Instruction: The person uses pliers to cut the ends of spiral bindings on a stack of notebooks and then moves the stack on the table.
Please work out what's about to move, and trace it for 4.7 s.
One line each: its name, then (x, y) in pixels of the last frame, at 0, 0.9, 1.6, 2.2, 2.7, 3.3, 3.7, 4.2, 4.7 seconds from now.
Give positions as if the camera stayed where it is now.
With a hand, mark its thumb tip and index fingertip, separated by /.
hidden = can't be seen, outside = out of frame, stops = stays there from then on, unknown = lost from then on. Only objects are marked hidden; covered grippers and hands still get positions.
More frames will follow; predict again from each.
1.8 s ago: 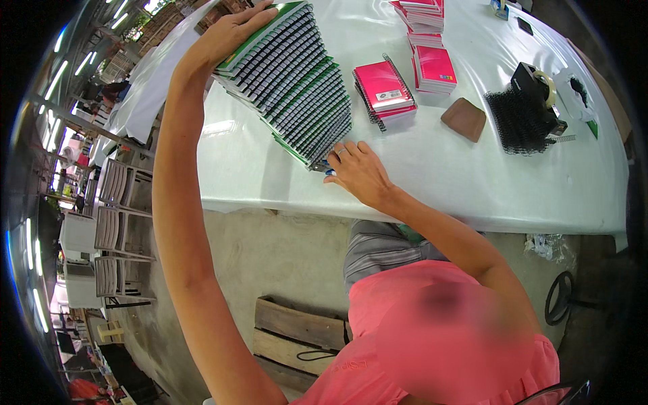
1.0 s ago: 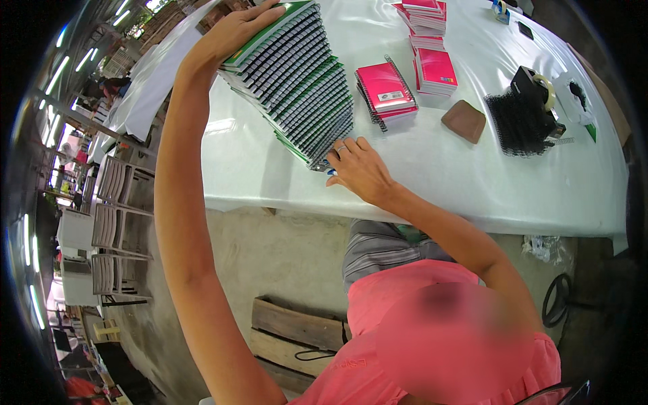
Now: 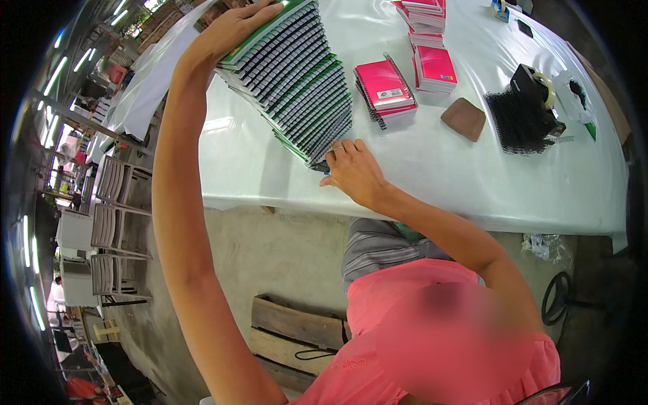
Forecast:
stack of green spiral notebooks: (293, 79) (292, 79) (287, 80) (292, 78) (294, 82) (351, 99) (340, 138) (311, 180) (305, 195)
blue-handled pliers: (325, 169) (321, 170) (316, 172) (382, 156) (409, 165) stops
right hand: (324, 183)/(335, 159) (320, 184)/(338, 163) (315, 187)/(331, 170) (373, 169)/(392, 147) (340, 28)/(328, 57) (344, 52)/(325, 61) (359, 88)/(330, 89) (367, 120)/(345, 154) (356, 132)/(345, 159)

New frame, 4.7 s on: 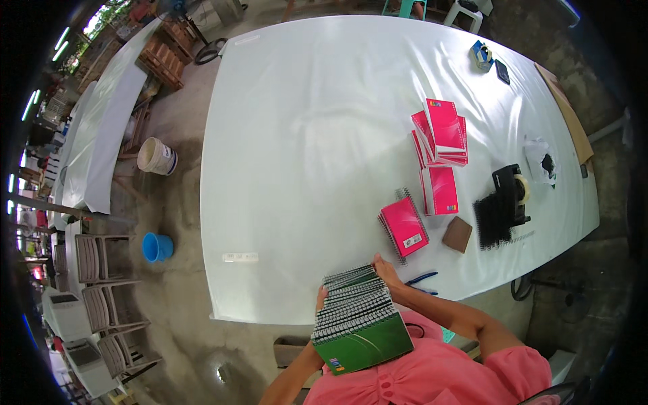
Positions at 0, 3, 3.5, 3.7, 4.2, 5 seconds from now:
stack of green spiral notebooks: (359, 322) (146, 259) (121, 183) (121, 157) (120, 110) (110, 96)
right hand: (376, 253)/(368, 272) (147, 210)/(148, 228) (129, 146)/(129, 162) (130, 125)/(131, 140) (125, 91)/(127, 102) (110, 86)/(111, 93)

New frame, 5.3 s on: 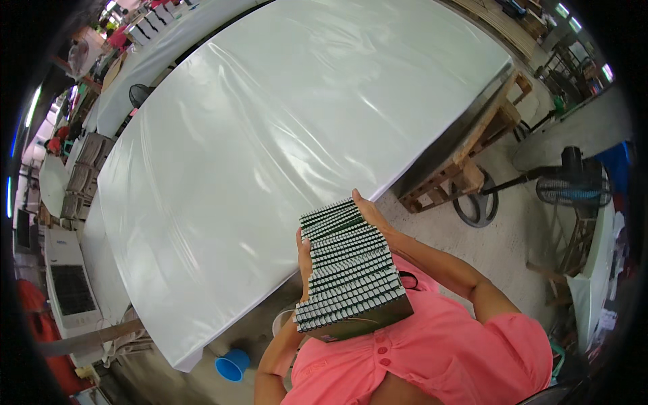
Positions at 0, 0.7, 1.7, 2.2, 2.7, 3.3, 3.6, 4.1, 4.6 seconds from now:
stack of green spiral notebooks: (350, 273) (355, 231) (337, 185) (353, 149) (339, 128) (337, 95) (337, 102) (336, 108) (336, 122)
left hand: (312, 240)/(315, 226) (318, 205)/(321, 199) (325, 181)/(334, 154) (349, 141)/(359, 115) (332, 120)/(337, 95) (339, 50)/(333, 51) (346, 47)/(351, 63) (349, 58)/(359, 87) (334, 78)/(355, 99)
right hand: (355, 189)/(344, 211) (348, 159)/(340, 176) (342, 155)/(332, 176) (348, 123)/(345, 143) (359, 121)/(361, 132) (382, 114)/(374, 110) (389, 122)/(359, 137) (393, 110)/(358, 120) (383, 136)/(355, 147)

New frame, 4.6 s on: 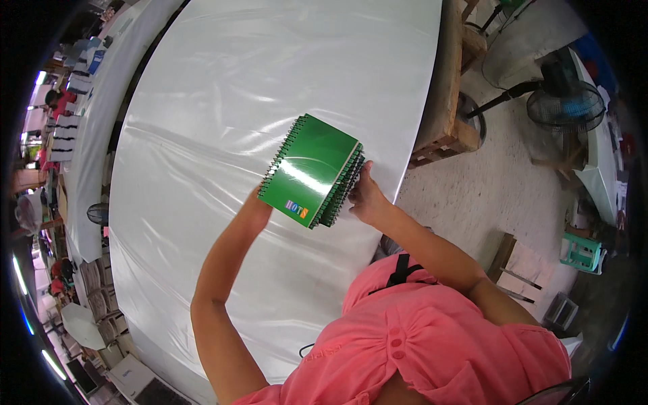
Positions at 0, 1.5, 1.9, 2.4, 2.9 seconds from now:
stack of green spiral notebooks: (312, 172) (256, 128) (207, 114) (193, 102) (183, 96)
left hand: (283, 128)/(319, 136) (239, 134)/(261, 124) (207, 117)/(224, 109) (196, 108)/(211, 101) (143, 104)/(160, 87)
right hand: (369, 158)/(342, 176) (274, 98)/(263, 127) (217, 80)/(216, 112) (195, 82)/(206, 106) (172, 54)/(175, 86)

